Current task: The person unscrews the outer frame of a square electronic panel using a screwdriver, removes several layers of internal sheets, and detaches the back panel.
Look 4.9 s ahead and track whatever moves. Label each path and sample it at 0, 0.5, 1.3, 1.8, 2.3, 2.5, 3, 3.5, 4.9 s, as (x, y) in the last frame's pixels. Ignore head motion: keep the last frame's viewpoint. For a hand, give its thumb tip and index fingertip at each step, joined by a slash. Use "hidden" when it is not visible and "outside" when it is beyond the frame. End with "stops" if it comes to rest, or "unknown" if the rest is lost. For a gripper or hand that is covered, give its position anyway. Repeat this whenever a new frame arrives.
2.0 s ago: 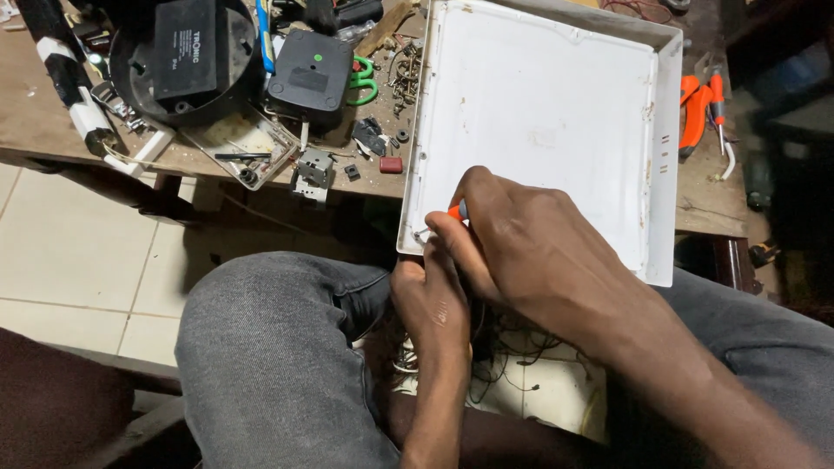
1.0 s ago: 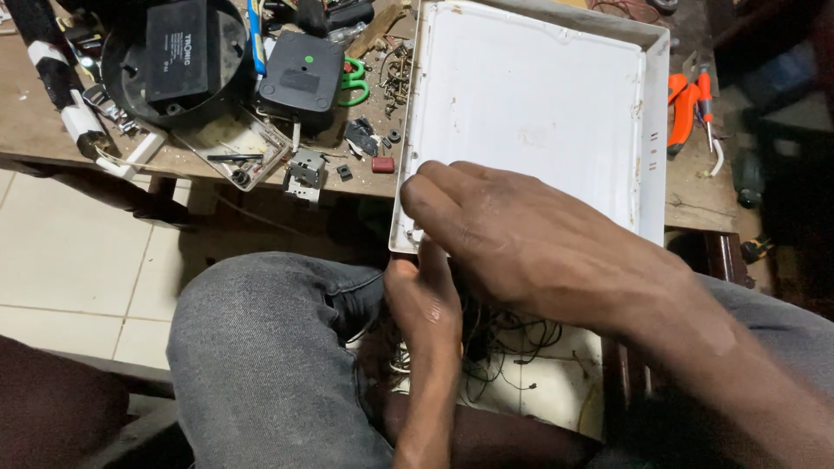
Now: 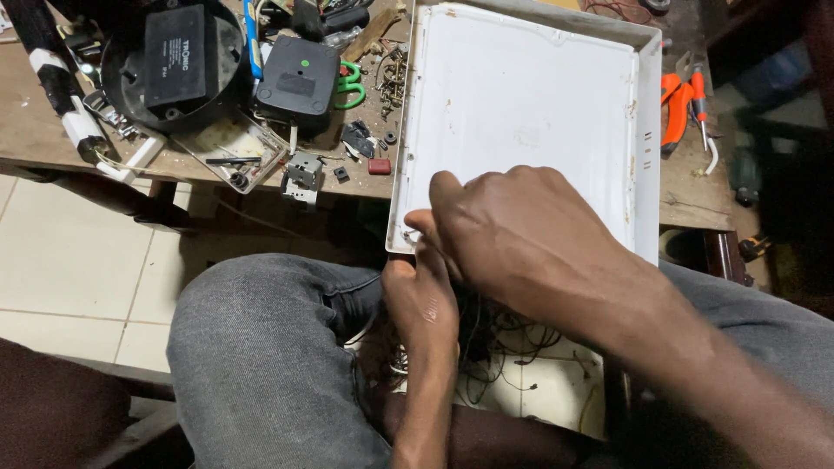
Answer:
small orange screwdriver: hidden hidden (429, 226) (475, 134) (464, 117) (467, 116) (468, 116) (467, 116) (425, 131)
square white panel frame: (526, 141) (529, 141) (529, 138) (532, 137) (538, 134) (544, 136) (543, 134) stops
left hand: (423, 241)/(448, 263) (429, 226)/(447, 242) (426, 225)/(446, 232) (424, 219)/(420, 239) (425, 182)/(389, 174) (434, 174)/(404, 176) (430, 170)/(401, 179) (428, 169)/(402, 178) (422, 171)/(397, 178)
right hand: (414, 227)/(471, 230) (401, 240)/(430, 219) (429, 236)/(430, 239) (460, 137)/(465, 140) (453, 112)/(460, 121) (455, 114)/(461, 124) (457, 109)/(463, 119) (456, 114)/(461, 123) (412, 112)/(450, 103)

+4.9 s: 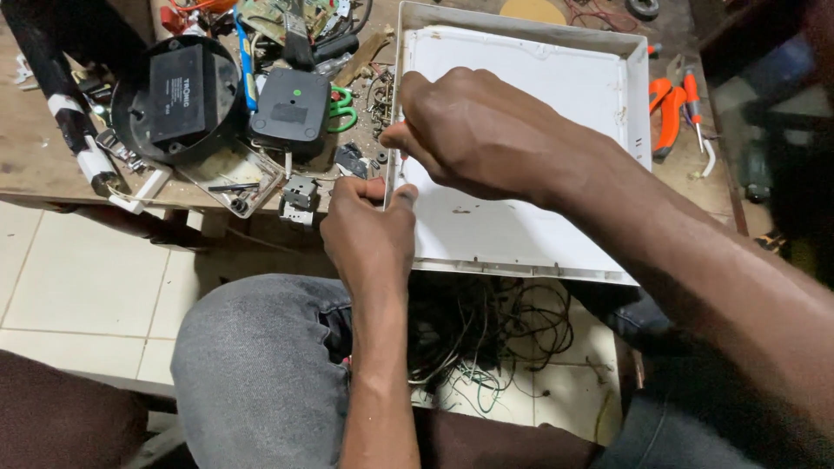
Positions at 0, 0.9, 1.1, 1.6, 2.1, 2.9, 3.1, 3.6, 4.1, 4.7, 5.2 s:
small orange screwdriver: (404, 154) (387, 143) hidden hidden hidden hidden (414, 148) (407, 162) (426, 135) (401, 168) (423, 132)
left hand: (409, 189)/(385, 197) (407, 185)/(378, 196) (404, 188)/(380, 197) (407, 189)/(381, 199) (406, 188)/(382, 198) (406, 188)/(382, 197) (406, 189)/(381, 200) (406, 188)/(381, 198) (405, 189)/(380, 200) (389, 204)/(381, 197) (376, 191)/(365, 183)
right hand: (389, 137)/(427, 125) (384, 156)/(402, 130) (389, 153)/(376, 121) (379, 146)/(420, 125) (365, 147)/(418, 132) (384, 127)/(424, 115) (444, 153)/(405, 152) (399, 143)/(440, 138) (420, 155)/(408, 153) (411, 181)/(416, 183) (416, 170)/(427, 166)

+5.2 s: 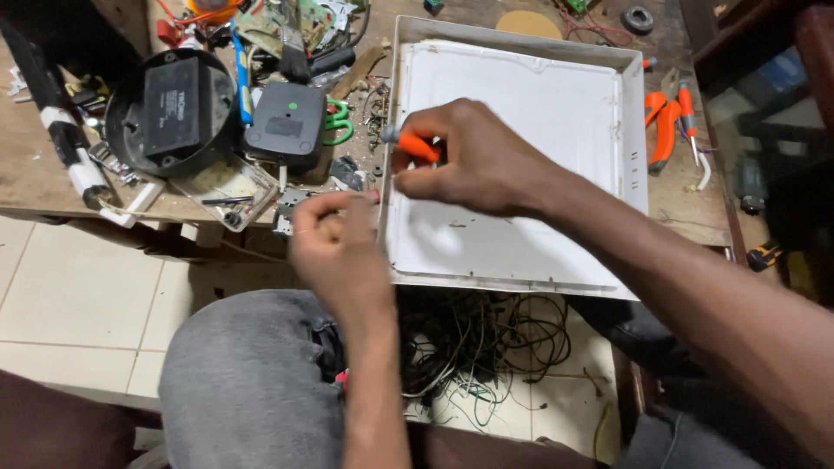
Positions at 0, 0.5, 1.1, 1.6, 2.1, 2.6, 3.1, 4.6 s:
small orange screwdriver: (418, 146) (584, 86) (624, 138) (628, 136) (666, 114) (598, 144) (607, 145) (678, 109)
white notched back plate: (509, 162) (509, 162) (512, 152) (532, 146) outside outside outside outside
left hand: (372, 204)/(361, 196) (438, 102)/(405, 162) (417, 131)/(388, 137) (464, 52)/(419, 93) outside outside outside outside
right hand: (412, 183)/(422, 180) (565, 102)/(581, 116) (607, 158)/(623, 175) (599, 155)/(627, 130) (609, 141)/(635, 134) (558, 190)/(577, 127) (568, 186)/(599, 129) (630, 120)/(629, 137)

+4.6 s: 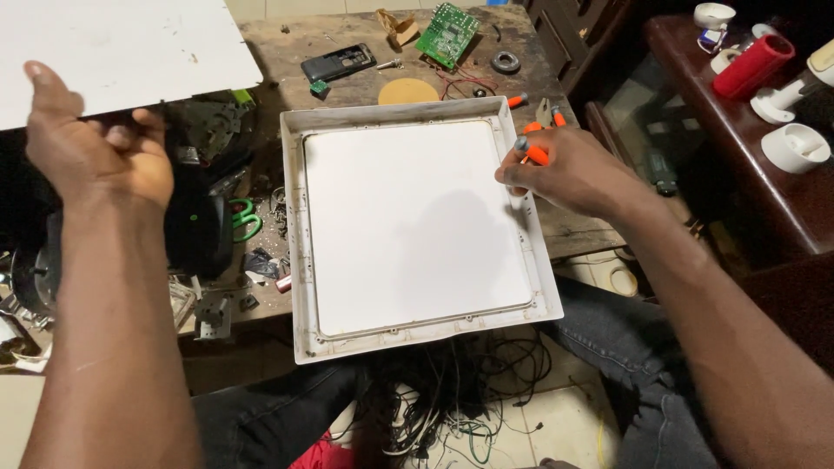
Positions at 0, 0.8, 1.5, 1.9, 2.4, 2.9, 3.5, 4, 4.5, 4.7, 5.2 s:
small orange screwdriver: (536, 155) (487, 188) (491, 195) (657, 127) (662, 113) (667, 99) (553, 182) (527, 249) (548, 268) (549, 255) (546, 209)
white notched back plate: (117, 46) (202, 76) (262, 69) (362, 113) stops
thin white sheet: (413, 224) (414, 227) (418, 235) (547, 208) (670, 76) (557, 117) (283, 40) (271, 85) stops
left hand: (37, 67)/(74, 82) (164, 121)/(158, 125) (303, 139)/(299, 148) (389, 211)/(349, 150) (445, 165)/(412, 133) (525, 293)/(512, 215) (232, 35)/(232, 50) (337, 138)/(323, 153) (505, 291)/(465, 267) (468, 239)/(405, 189) (372, 192)/(318, 180)
right hand: (499, 172)/(507, 183) (459, 252)/(490, 166) (473, 230)/(486, 214) (602, 184)/(595, 162) (704, 134)/(723, 126) (601, 131)/(607, 124) (523, 194)/(564, 230) (523, 278)/(529, 282) (541, 280)/(531, 286) (522, 275)/(533, 282) (527, 231)/(551, 238)

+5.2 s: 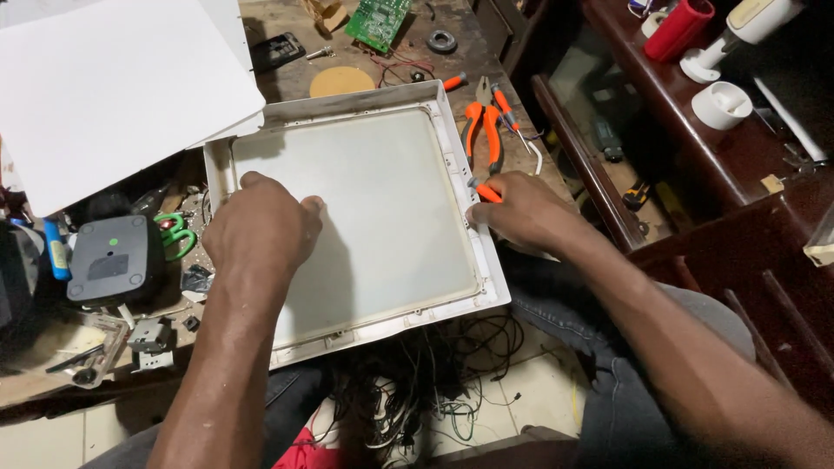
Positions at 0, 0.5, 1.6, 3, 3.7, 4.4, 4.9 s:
small orange screwdriver: (489, 194) (481, 190) (506, 148) hidden hidden hidden hidden
square white panel frame: (352, 221) (351, 218) (363, 221) (402, 217) (378, 215) (390, 233) (356, 233)
thin white sheet: (124, 89) (124, 89) (115, 90) (39, 102) stops
translucent square plate: (354, 224) (354, 224) (354, 224) (361, 208) (371, 200) (375, 220) (368, 229)
left hand: (307, 196)/(247, 189) (292, 203)/(243, 194) (68, 175)/(85, 214) (291, 144)/(281, 235) (448, 192)/(371, 178) (488, 226)/(472, 171) (479, 236)/(487, 229)
right hand: (472, 219)/(497, 223) (465, 223)/(485, 222) (480, 152)/(500, 179) (373, 34)/(397, 1) (424, 35)/(421, 65) (474, 143)/(480, 157) (487, 148)/(490, 153)

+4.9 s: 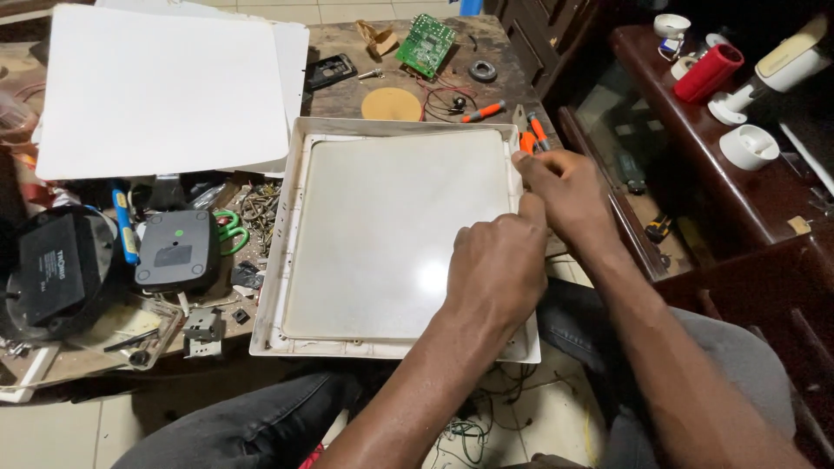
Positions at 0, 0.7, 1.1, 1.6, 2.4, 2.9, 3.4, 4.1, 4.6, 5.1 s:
square white panel frame: (401, 234) (408, 235) (402, 238) (421, 240) (422, 239) (419, 216) (427, 210) stops
thin white sheet: (165, 94) (165, 94) (165, 94) (165, 94) (165, 94) (165, 94) (165, 94) (165, 94) (197, 88) (191, 87)
translucent square plate: (404, 234) (410, 236) (409, 237) (423, 232) (447, 232) (599, 133) (674, 102) (668, 109) (635, 112) (576, 368)
left hand: (516, 245)/(523, 239) (294, 204)/(255, 226) (284, 210)/(270, 227) (295, 211)/(283, 232) (291, 211)/(278, 228) (298, 219)/(292, 229) (461, 231)/(414, 192) (78, 150)/(54, 163) (91, 147)/(84, 155) (103, 151)/(67, 156)
right hand: (520, 168)/(522, 173) (502, 194)/(498, 186) (496, 184)/(505, 171) (491, 171)/(512, 167) (517, 164)/(524, 149) (725, 82)/(711, 84) (831, 98)/(808, 106) (815, 99)/(796, 103) (743, 110)/(742, 100) (647, 270)/(622, 262)

